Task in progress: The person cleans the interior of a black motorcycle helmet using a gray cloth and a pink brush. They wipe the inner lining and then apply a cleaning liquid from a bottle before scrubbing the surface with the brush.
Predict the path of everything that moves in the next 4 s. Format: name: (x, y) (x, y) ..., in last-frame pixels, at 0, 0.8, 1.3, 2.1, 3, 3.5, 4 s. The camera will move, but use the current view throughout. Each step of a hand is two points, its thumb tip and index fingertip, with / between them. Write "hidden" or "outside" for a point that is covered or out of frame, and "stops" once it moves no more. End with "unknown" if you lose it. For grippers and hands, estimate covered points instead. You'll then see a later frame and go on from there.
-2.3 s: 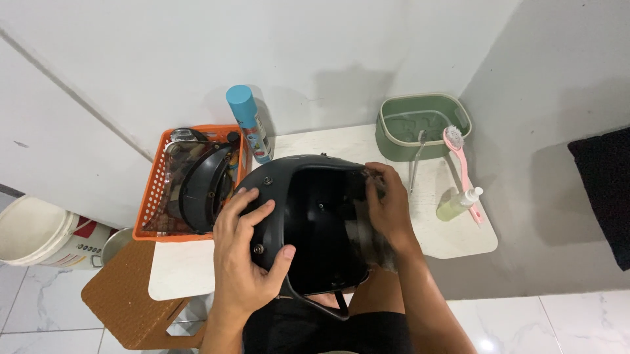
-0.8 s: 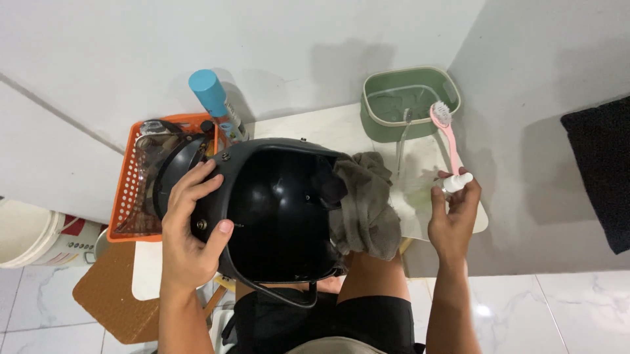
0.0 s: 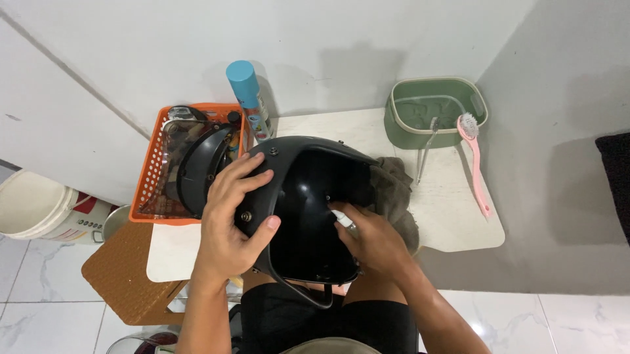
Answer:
pump bottle of yellow-green liquid: (346, 222) (352, 195) (364, 208) (471, 203) stops
thin clear toothbrush: (425, 150) (425, 150) (425, 150) (425, 150) (425, 150) (429, 183) hidden
left hand: (279, 217)/(272, 175) (286, 214)/(278, 173) (287, 207)/(278, 167) (293, 204)/(283, 166) (287, 205)/(278, 167) (281, 202)/(271, 165) (298, 195)/(287, 159)
right hand: (335, 227)/(329, 204) (347, 195)/(351, 182) (350, 211)/(366, 185) (461, 200)/(485, 187) (421, 178)/(438, 164) (417, 182)/(415, 176) (362, 195)/(361, 204)

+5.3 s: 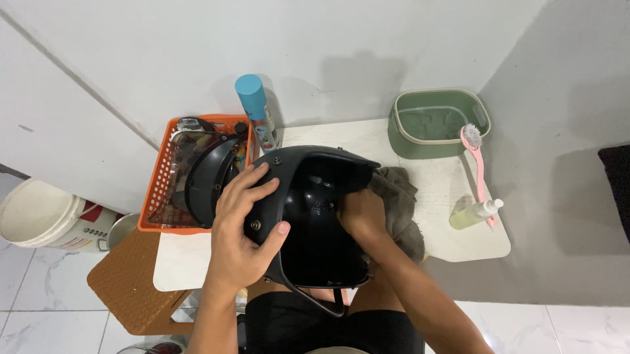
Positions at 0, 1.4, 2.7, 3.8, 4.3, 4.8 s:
black motorcycle helmet: (307, 216) (309, 219) (315, 222) (311, 233) (315, 239) (318, 227)
left hand: (287, 221)/(279, 184) (292, 232)/(283, 196) (298, 230)/(287, 195) (300, 248)/(290, 206) (304, 255)/(293, 212) (304, 241)/(295, 199)
right hand: (347, 208)/(351, 219) (330, 203)/(333, 211) (335, 217)/(332, 224) (359, 238)/(362, 246) (373, 250)/(379, 252) (378, 246)/(372, 246)

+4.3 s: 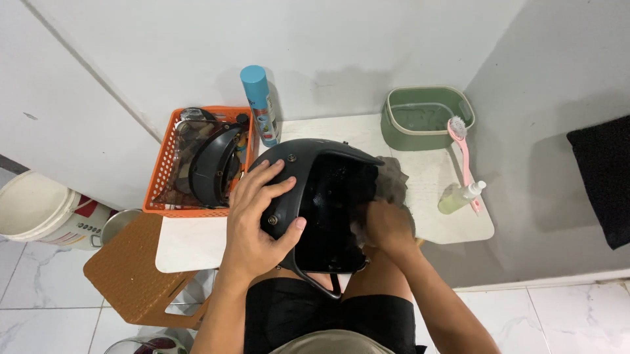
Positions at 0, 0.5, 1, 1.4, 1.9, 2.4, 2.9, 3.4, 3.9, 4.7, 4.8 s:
black motorcycle helmet: (315, 206) (318, 196) (318, 182) (315, 183) (310, 183) (310, 185) (313, 189) (311, 190) (311, 186) stops
left hand: (305, 221)/(296, 182) (305, 208)/(297, 171) (305, 192)/(298, 157) (302, 192)/(296, 157) (292, 185)/(286, 152) (294, 189)/(287, 155) (299, 189)/(294, 157) (294, 190)/(289, 158) (297, 192)/(290, 155) (297, 187)/(290, 153) (298, 187)/(291, 153)
right hand: (367, 233)/(372, 236) (371, 229)/(365, 230) (372, 230)/(366, 232) (351, 220)/(347, 218) (321, 200)/(326, 208) (322, 196)/(331, 205) (327, 200)/(323, 203) (344, 203)/(342, 193) (367, 199)/(368, 208) (373, 196)/(369, 198) (372, 200)/(367, 204)

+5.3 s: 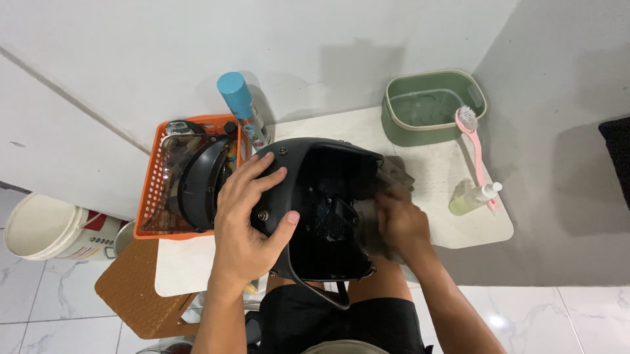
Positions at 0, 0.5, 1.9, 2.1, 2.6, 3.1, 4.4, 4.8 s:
black motorcycle helmet: (311, 209) (311, 210) (304, 216) (306, 217) (303, 217) (299, 216) (299, 212) (301, 216)
thin clear toothbrush: (386, 184) (362, 212) (344, 244) (338, 242) (323, 237) (305, 230) (412, 154) (412, 154)
left hand: (296, 213)/(285, 173) (295, 213)/(284, 174) (295, 228)/(284, 186) (297, 233)/(285, 190) (286, 223)/(277, 183) (276, 215)/(267, 178) (273, 207)/(265, 171) (275, 207)/(267, 172)
right hand: (381, 209)/(376, 209) (383, 224)/(374, 219) (366, 241)/(371, 248) (371, 234)/(371, 240) (343, 229)/(349, 236) (318, 221)/(329, 239) (506, 195)/(498, 180) (482, 194)/(488, 174)

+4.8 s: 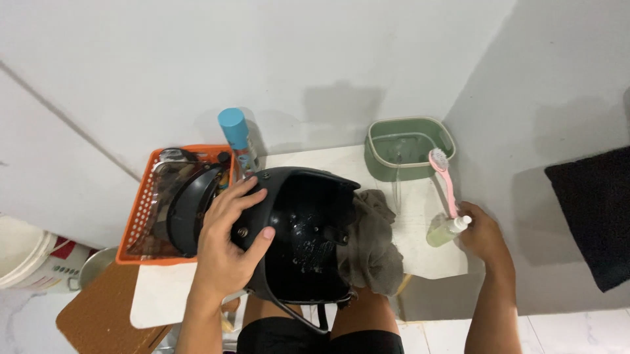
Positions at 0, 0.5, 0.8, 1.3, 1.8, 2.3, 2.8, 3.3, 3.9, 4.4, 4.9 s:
pink long-handled brush: (448, 188) (419, 199) (334, 264) (323, 227) (323, 231) (314, 245) (322, 252) (329, 252) (340, 226) (356, 237) (338, 239)
left hand: (271, 226)/(266, 194) (268, 228)/(261, 196) (280, 232)/(274, 197) (273, 231)/(266, 194) (277, 231)/(270, 194) (277, 231)/(271, 194) (283, 234)/(276, 195) (288, 237)/(279, 196) (288, 233)/(281, 197) stops
right hand: (454, 225)/(459, 207) (471, 221)/(453, 212) (361, 262)/(354, 264) (338, 238)/(342, 242) (337, 238)/(339, 241) (331, 245)/(346, 259) (342, 249)/(347, 256) (348, 251)/(353, 257) (358, 235)/(357, 244) (373, 243)/(365, 237) (356, 247)/(348, 244)

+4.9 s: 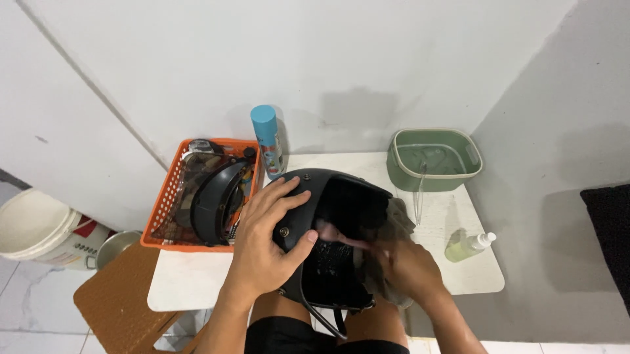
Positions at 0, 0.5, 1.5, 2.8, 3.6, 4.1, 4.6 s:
pink long-handled brush: (358, 245) (384, 256) (354, 259) (369, 228) (344, 252) (349, 249) (366, 253)
left hand: (316, 231)/(311, 196) (316, 230)/(312, 195) (320, 237)/(315, 202) (319, 230)/(316, 192) (316, 233)/(311, 194) (316, 242)/(313, 201) (319, 247)/(316, 207)
right hand: (374, 254)/(365, 251) (405, 270)/(393, 263) (366, 272)/(355, 267) (391, 248)/(384, 240) (352, 257)/(357, 267) (366, 259)/(364, 262) (387, 266)/(384, 274)

